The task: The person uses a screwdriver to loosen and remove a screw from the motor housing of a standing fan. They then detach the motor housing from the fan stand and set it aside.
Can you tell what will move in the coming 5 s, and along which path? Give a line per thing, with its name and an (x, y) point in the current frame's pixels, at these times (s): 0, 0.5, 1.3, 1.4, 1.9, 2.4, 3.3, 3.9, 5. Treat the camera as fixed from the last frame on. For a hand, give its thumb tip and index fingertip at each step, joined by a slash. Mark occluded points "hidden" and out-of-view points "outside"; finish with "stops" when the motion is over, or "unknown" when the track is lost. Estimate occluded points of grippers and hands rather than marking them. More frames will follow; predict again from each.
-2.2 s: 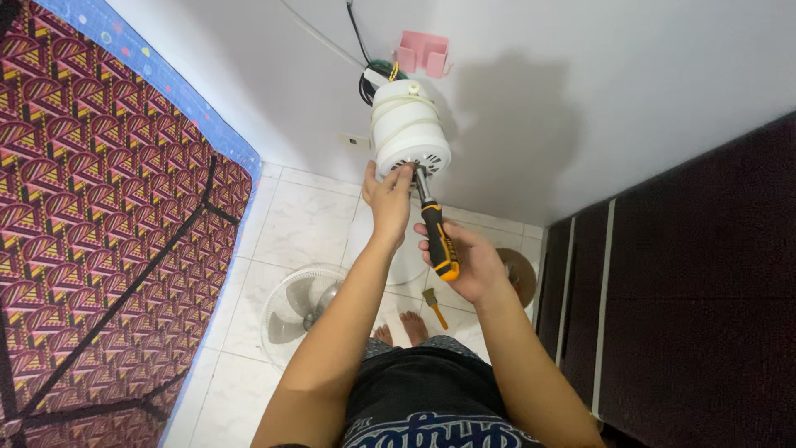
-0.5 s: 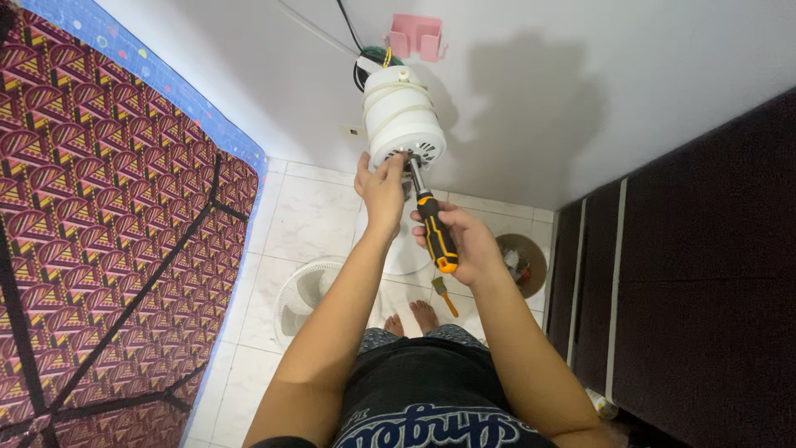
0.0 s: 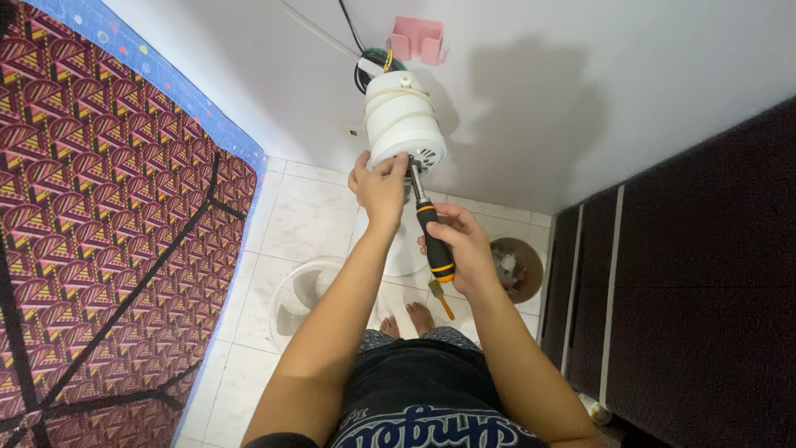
left hand: (406, 156)/(402, 166) (412, 157)/(403, 170) (410, 155)/(403, 168) (408, 158)/(401, 171) (404, 158)/(396, 169) (402, 154)/(390, 164) (384, 146)/(379, 140) (382, 149)/(378, 146) (387, 152)/(387, 151)

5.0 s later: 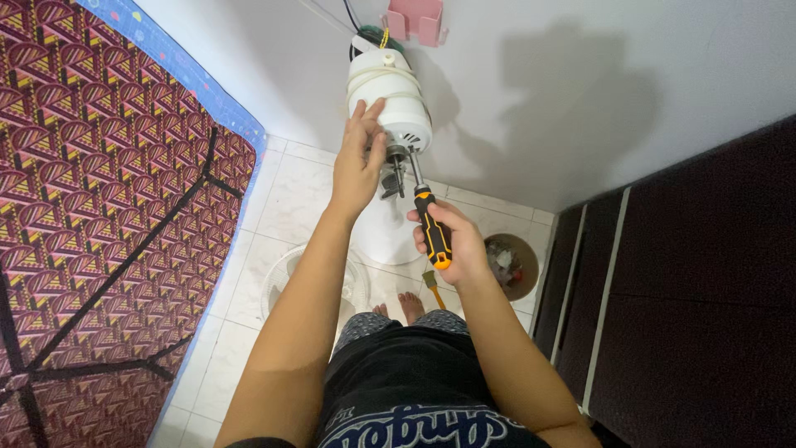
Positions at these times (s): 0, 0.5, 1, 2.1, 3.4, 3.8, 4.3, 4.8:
left hand: (382, 136)/(382, 134) (381, 139)/(381, 138) (380, 138)/(380, 137) (380, 139)/(381, 138) (364, 133)/(367, 129) (362, 131)/(365, 129) (352, 149)/(348, 147) (376, 182)/(383, 175)

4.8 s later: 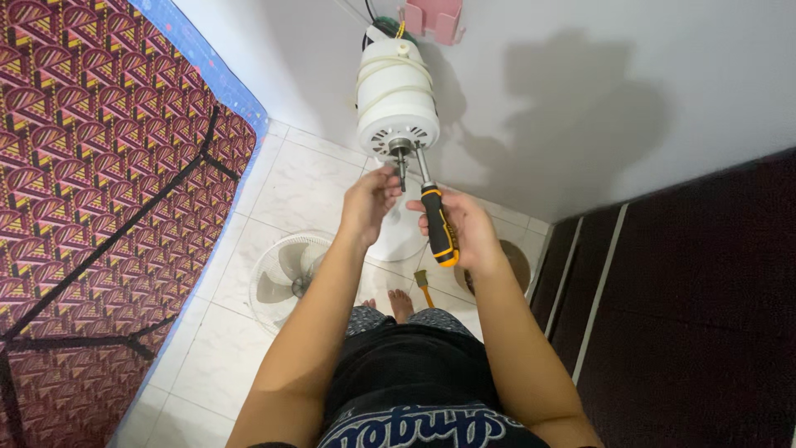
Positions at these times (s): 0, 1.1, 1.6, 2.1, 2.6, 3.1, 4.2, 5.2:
black and orange screwdriver: (433, 205) (428, 214) (428, 213) (424, 214) (418, 217) (416, 215) (430, 213) (423, 215)
left hand: (382, 177)/(390, 170) (396, 171)/(407, 165) (397, 171)/(410, 165) (403, 162)/(419, 156) (403, 163)/(421, 158) (403, 158)/(417, 154) stops
right hand: (445, 194)/(426, 190) (438, 200)/(428, 192) (430, 208)/(418, 206) (427, 214)/(422, 196) (425, 214)/(421, 197) (422, 220)/(418, 193) (433, 205)/(415, 205) (433, 217)/(417, 208)

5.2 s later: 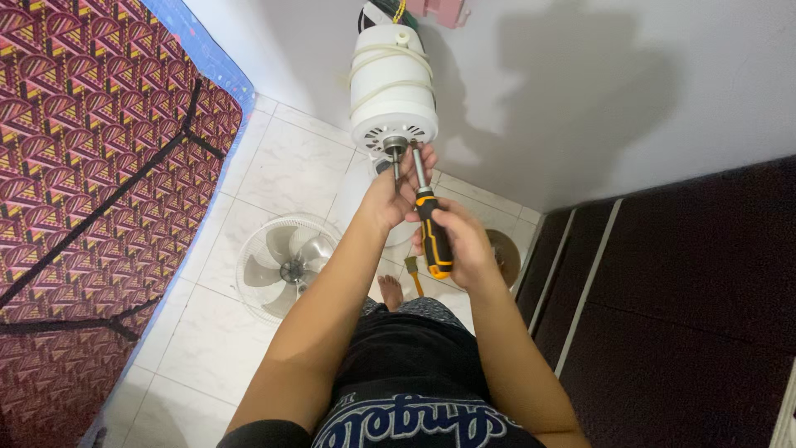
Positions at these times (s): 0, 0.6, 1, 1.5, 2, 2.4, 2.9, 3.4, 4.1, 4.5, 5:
black and orange screwdriver: (428, 210) (435, 208) (446, 213) (440, 167) (438, 161) (440, 162) (440, 161) (441, 162) (440, 160) stops
left hand: (407, 149)/(420, 146) (409, 150)/(419, 147) (409, 150)/(419, 146) (386, 169)/(395, 167) (384, 164)/(392, 161) stops
right hand: (439, 212)/(422, 203) (424, 223)/(440, 193) (432, 223)/(444, 204) (425, 143)/(421, 149) (417, 141)/(418, 145) (425, 143)/(425, 145) (421, 143)/(424, 147) (427, 142)/(425, 145) (430, 139)/(424, 145) (423, 141)/(427, 143) (430, 137)/(426, 143)

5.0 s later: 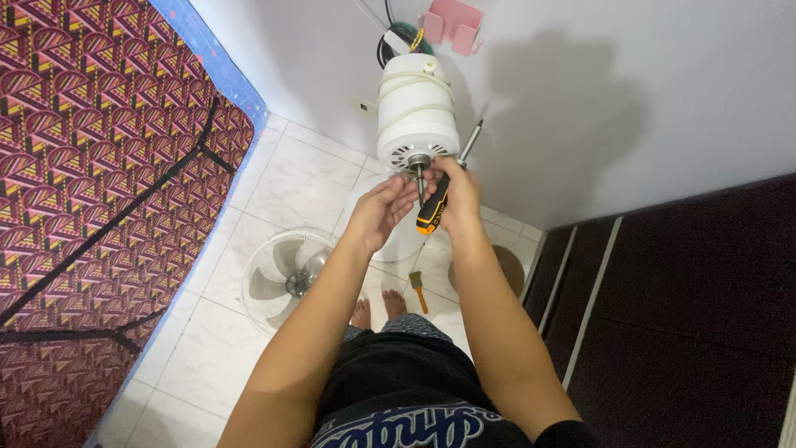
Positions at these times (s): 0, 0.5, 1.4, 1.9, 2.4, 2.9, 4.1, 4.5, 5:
black and orange screwdriver: (450, 175) (452, 204) (443, 247) (420, 256) (408, 228) (415, 214) (415, 206) (416, 205) (416, 211)
left hand: (396, 178)/(407, 179) (393, 188)/(404, 190) (401, 214)/(413, 209) (382, 153)/(389, 157) (400, 132)/(380, 119) (407, 120)/(388, 113) (411, 130)/(391, 122) (411, 128)/(390, 119) (419, 92)/(392, 60)
right hand: (439, 158)/(435, 163) (432, 195)/(432, 198) (432, 247)/(436, 232) (416, 255)/(417, 243) (413, 229)/(408, 218) (421, 211)/(412, 209) (425, 203)/(413, 204) stops

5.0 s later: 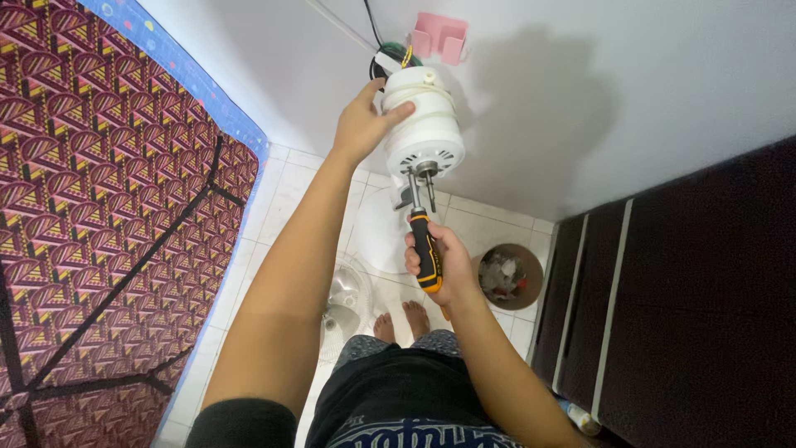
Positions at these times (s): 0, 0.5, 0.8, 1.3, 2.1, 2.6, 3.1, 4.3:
left hand: (411, 111)/(381, 82) (422, 118)/(394, 81) (415, 125)/(398, 119) (424, 129)/(410, 132) stops
right hand: (433, 225)/(413, 222) (437, 223)/(411, 216) (440, 222)/(413, 215) (443, 222)/(418, 216) (443, 221)/(421, 217) (444, 219)/(423, 217) (444, 220)/(425, 218) (431, 227)/(431, 219)

